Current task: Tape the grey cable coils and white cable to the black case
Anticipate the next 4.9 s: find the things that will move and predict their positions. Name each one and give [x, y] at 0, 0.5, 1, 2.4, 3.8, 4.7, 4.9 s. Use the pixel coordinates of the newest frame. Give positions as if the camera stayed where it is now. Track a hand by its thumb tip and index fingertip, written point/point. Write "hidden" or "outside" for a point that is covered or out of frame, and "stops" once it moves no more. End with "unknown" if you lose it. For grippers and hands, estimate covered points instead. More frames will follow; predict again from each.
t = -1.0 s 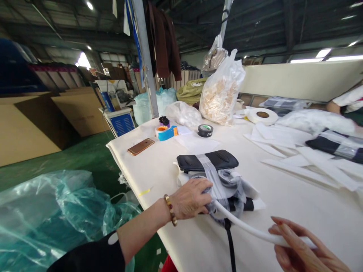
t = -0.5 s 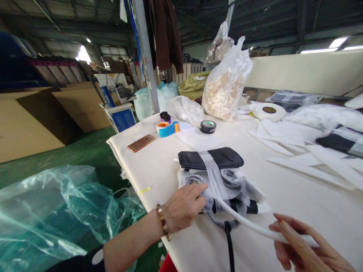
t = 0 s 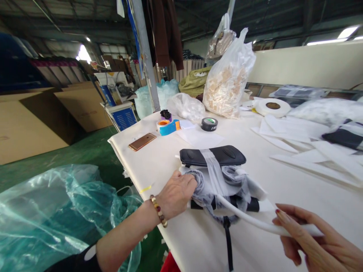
thick white cable: [258, 223] [254, 213] [251, 215] [225, 213] [233, 201] [228, 203] [229, 204]
left hand: [181, 193]/[188, 191] [202, 199]/[202, 205] [201, 196]/[204, 197] [209, 205]/[206, 211] [225, 202]/[222, 207] [221, 208]/[219, 214] [222, 211]/[221, 215]
right hand: [276, 216]/[272, 211] [260, 187]/[255, 191] [261, 201]/[257, 203] [228, 208]/[228, 204] [235, 196]/[223, 189] [237, 198]/[225, 190] [237, 199]/[225, 190]

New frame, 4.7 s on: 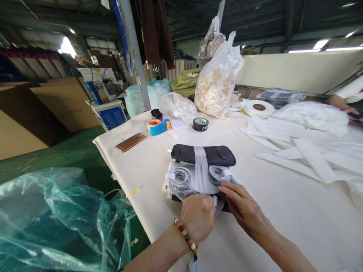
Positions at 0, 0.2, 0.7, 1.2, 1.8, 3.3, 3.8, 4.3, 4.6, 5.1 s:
thick white cable: [216, 202] [217, 203] [214, 211] [208, 209] [211, 209] hidden hidden [213, 205] [218, 205] [210, 212]
brown and white paper strip: hidden hidden hidden hidden hidden hidden hidden outside [279, 264] [207, 237]
left hand: [209, 207]/[207, 213] [210, 210]/[209, 215] [206, 209]/[207, 212] [186, 224]/[198, 215] [191, 218]/[201, 208] unknown
right hand: [224, 197]/[213, 189] [224, 198]/[213, 190] [214, 207]/[207, 206] [219, 206]/[207, 204] [221, 205]/[209, 203] outside outside outside [274, 265]/outside [206, 229]/[203, 237]

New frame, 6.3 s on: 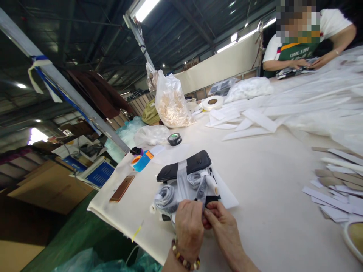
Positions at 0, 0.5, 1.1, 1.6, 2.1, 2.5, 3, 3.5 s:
brown and white paper strip: [204, 214] [204, 213] [203, 213] [204, 208] stops
left hand: [193, 206]/[198, 208] [194, 211]/[195, 209] [195, 212]/[197, 210] [196, 213]/[200, 212] [196, 215]/[200, 213] [197, 210]/[196, 212] [194, 212]/[199, 216] [200, 220]/[202, 213]
right hand: [198, 208]/[201, 210] [201, 211]/[203, 209] [201, 210]/[203, 208] [203, 208]/[206, 205] [201, 206]/[205, 205] [201, 207]/[205, 205] [201, 210]/[207, 207] [206, 211]/[203, 206]

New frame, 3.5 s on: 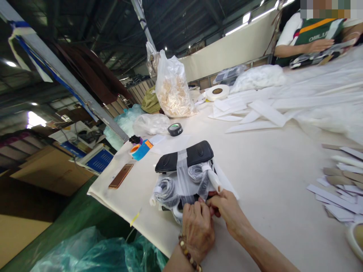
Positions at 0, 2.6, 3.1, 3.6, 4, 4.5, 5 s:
left hand: [199, 211]/[201, 204] [195, 205]/[197, 202] [197, 207]/[196, 198] [193, 205]/[201, 211] [196, 206]/[199, 205] [197, 200]/[198, 202] [196, 197]/[197, 201]

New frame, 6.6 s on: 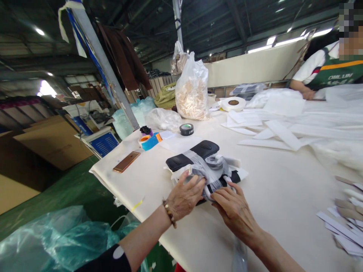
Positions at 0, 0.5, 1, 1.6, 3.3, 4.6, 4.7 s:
thick white cable: [209, 196] [212, 195] [215, 195] [220, 194] [227, 189] [223, 187] [223, 187]
brown and white paper strip: hidden hidden hidden hidden [214, 216] [216, 198] [215, 198]
left hand: [199, 195]/[200, 185] [203, 195]/[207, 188] [207, 194]/[206, 191] [205, 191]/[210, 192] [208, 190]/[210, 191] [210, 188]/[213, 179] [210, 188]/[212, 185]
right hand: [211, 198]/[206, 200] [212, 198]/[205, 197] [215, 197]/[209, 195] [228, 197]/[221, 191] [205, 219]/[205, 223] [213, 190]/[212, 200] [212, 190]/[212, 200]

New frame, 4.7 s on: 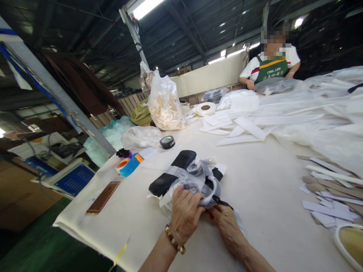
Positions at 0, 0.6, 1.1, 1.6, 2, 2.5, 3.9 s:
brown and white paper strip: [205, 211] [203, 211] [206, 208] [205, 205] [208, 204] stops
left hand: [197, 202]/[198, 198] [196, 202]/[199, 208] [196, 210]/[203, 208] [197, 217]/[205, 212] [196, 214]/[202, 206] [202, 203]/[206, 206] [201, 203]/[204, 209]
right hand: [200, 204]/[203, 214] [198, 211]/[197, 214] [202, 213]/[201, 213] [199, 206]/[200, 213] [199, 204]/[200, 211] [203, 200]/[204, 213] [203, 205]/[203, 211]

